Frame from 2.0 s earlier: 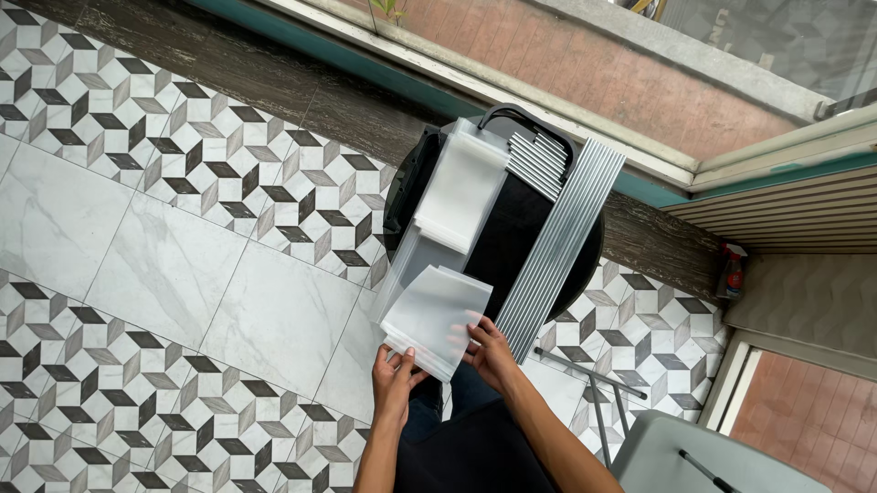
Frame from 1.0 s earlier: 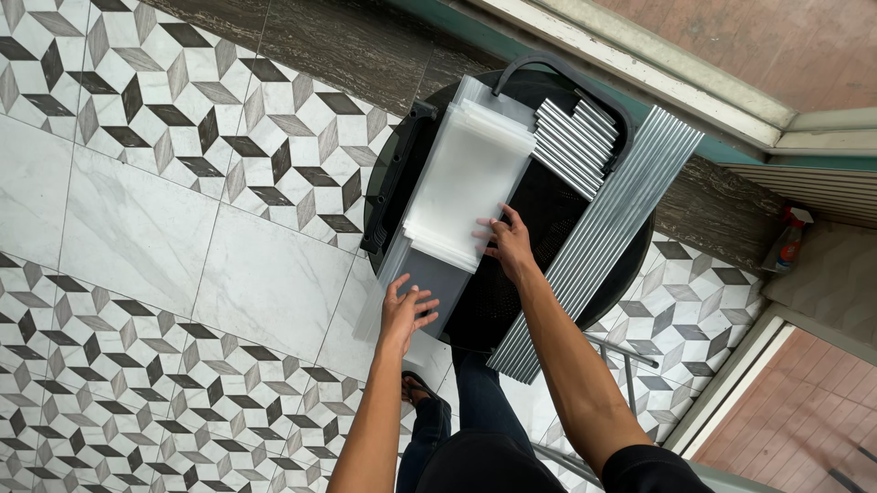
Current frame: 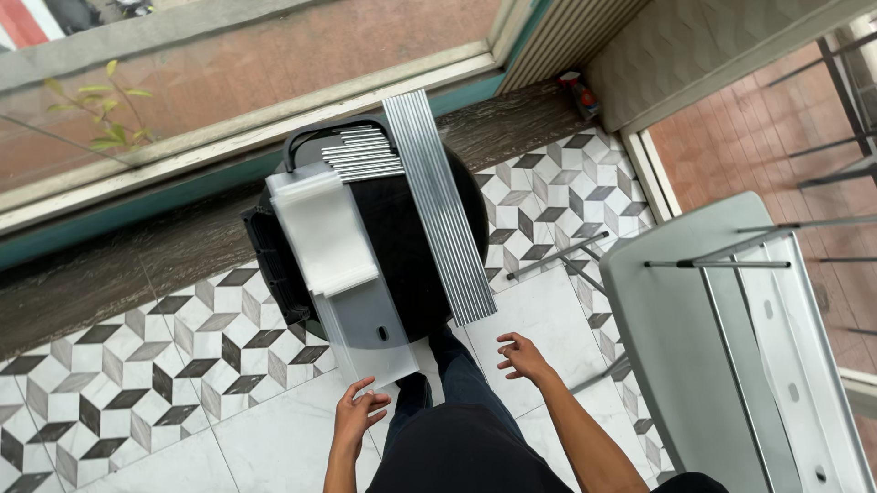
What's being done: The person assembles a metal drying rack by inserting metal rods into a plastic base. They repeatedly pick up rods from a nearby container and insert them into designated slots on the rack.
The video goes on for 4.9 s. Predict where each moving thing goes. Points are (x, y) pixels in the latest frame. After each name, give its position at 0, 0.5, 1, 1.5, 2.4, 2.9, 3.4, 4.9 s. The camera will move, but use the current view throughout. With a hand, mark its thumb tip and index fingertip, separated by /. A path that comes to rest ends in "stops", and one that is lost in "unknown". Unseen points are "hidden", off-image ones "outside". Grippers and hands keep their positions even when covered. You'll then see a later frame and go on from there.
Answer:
short silver metal rod: (741, 264) (741, 264) (741, 264) (741, 264) (735, 224) (749, 221) (725, 224) (726, 229)
left hand: (369, 392)/(373, 380) (422, 367)/(429, 362) (548, 334)/(552, 329) (633, 291)/(635, 277) (674, 233)/(686, 228) (675, 240)/(681, 232) (671, 233)/(681, 229) (682, 236)/(685, 230)
right hand: (503, 349)/(496, 339) (553, 451)/(543, 437) (632, 449)/(624, 434) (713, 320)/(719, 293) (721, 198)/(689, 225) (738, 205)/(703, 226) (699, 203)/(684, 229) (704, 207)/(687, 232)

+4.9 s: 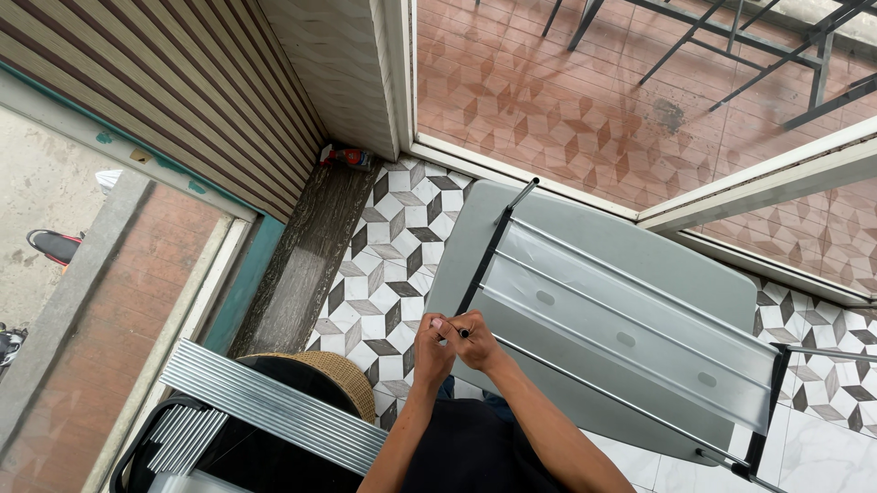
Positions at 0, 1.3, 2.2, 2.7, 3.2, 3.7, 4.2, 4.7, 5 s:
short silver metal rod: (462, 333) (509, 445) outside outside outside outside outside outside (236, 477)
left hand: (458, 332)/(456, 324) (444, 430)/(439, 410) outside outside outside outside outside outside outside
right hand: (438, 320)/(450, 343) (508, 414)/(484, 398) outside outside outside outside outside/(294, 490) (300, 480)/(302, 476) outside

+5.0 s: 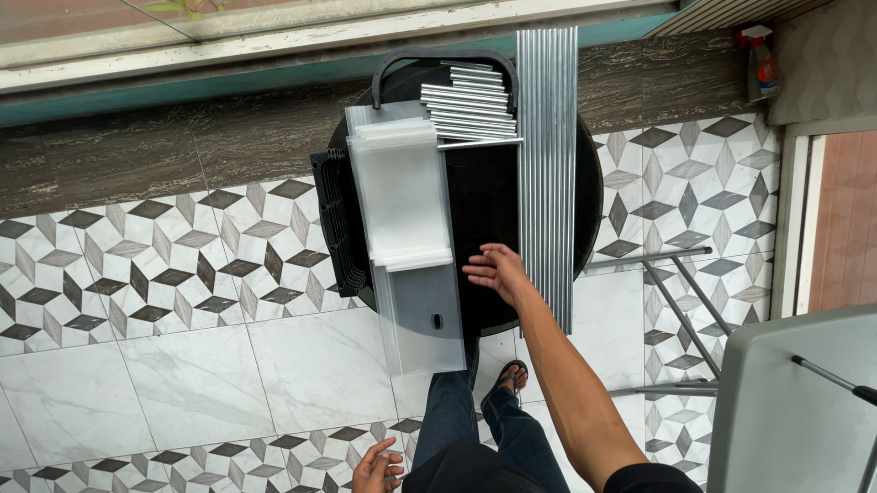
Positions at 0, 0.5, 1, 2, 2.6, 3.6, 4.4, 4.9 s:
left hand: (389, 446)/(396, 434) (405, 392)/(416, 383) (576, 337)/(589, 336) outside outside outside outside (652, 375)/(637, 342)
right hand: (491, 251)/(481, 248) (558, 399)/(550, 399) (763, 454)/(749, 438) outside outside outside outside outside

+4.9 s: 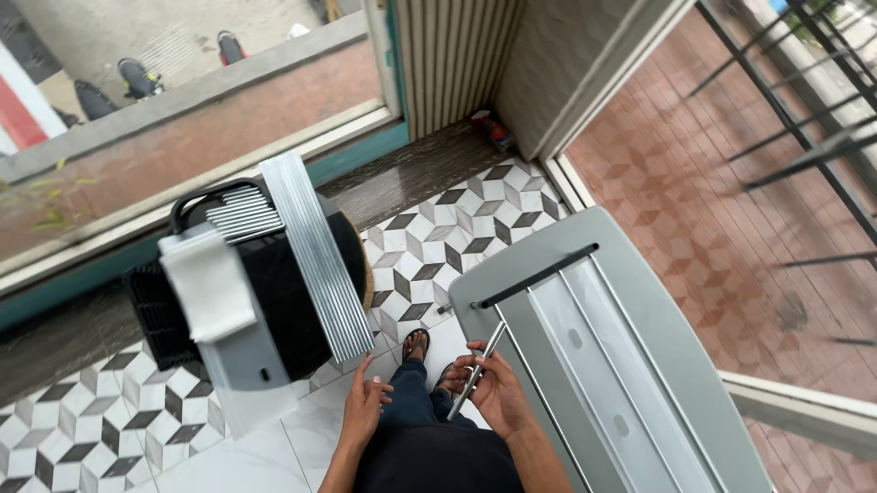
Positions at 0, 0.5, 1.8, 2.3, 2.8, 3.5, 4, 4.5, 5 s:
short silver metal rod: (477, 371) (365, 397) (266, 289) (205, 340) stops
left hand: (377, 376)/(372, 356) outside/(301, 490) outside outside (220, 469)/(226, 452) (407, 450)/(416, 453) outside outside outside
right hand: (482, 358)/(472, 345) (373, 384)/(365, 381) (276, 303)/(280, 301) (314, 364)/(312, 361) (372, 441)/(365, 437) outside outside outside outside

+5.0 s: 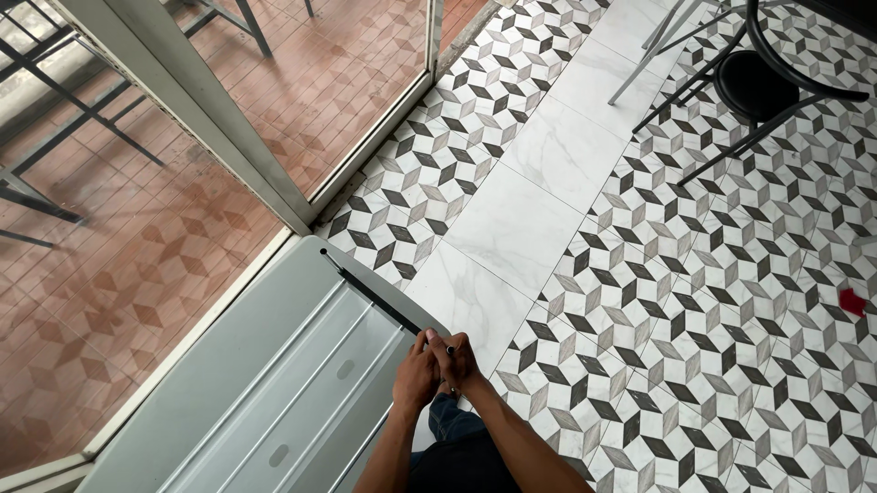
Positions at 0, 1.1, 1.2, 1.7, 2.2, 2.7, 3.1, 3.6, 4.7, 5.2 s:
short silver metal rod: (451, 351) (332, 425) (319, 475) outside outside outside outside outside outside outside
left hand: (440, 360)/(442, 346) (347, 451)/(349, 427) outside/(324, 480) outside outside outside outside outside outside outside
right hand: (431, 331)/(444, 360) (327, 390)/(316, 388) (301, 449)/(291, 448) outside outside outside outside outside outside outside

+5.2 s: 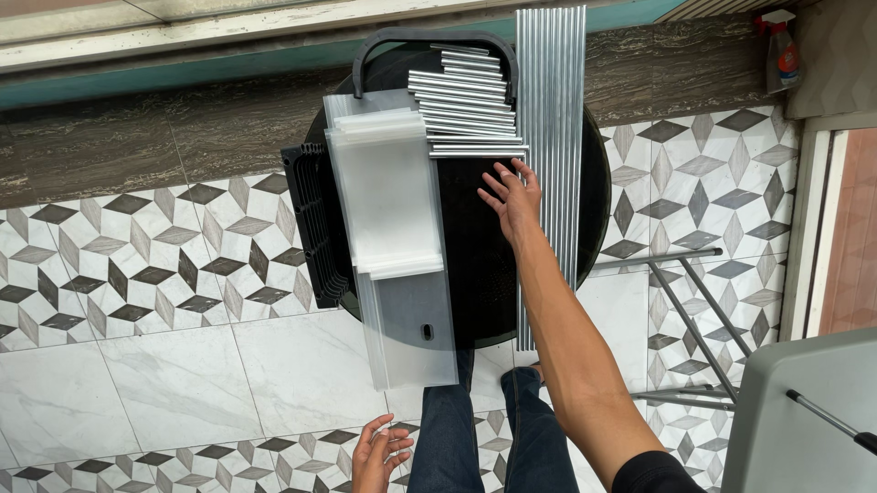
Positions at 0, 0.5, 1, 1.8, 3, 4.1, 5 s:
left hand: (384, 431)/(390, 418) (386, 433)/(392, 421) (390, 431)/(397, 421) (393, 428)/(399, 418) (396, 421)/(402, 411) (642, 484)/(646, 476) outside
right hand: (504, 172)/(517, 157) (509, 173)/(537, 153) (504, 177)/(532, 152) (500, 189)/(519, 158) (502, 206)/(522, 176) outside outside

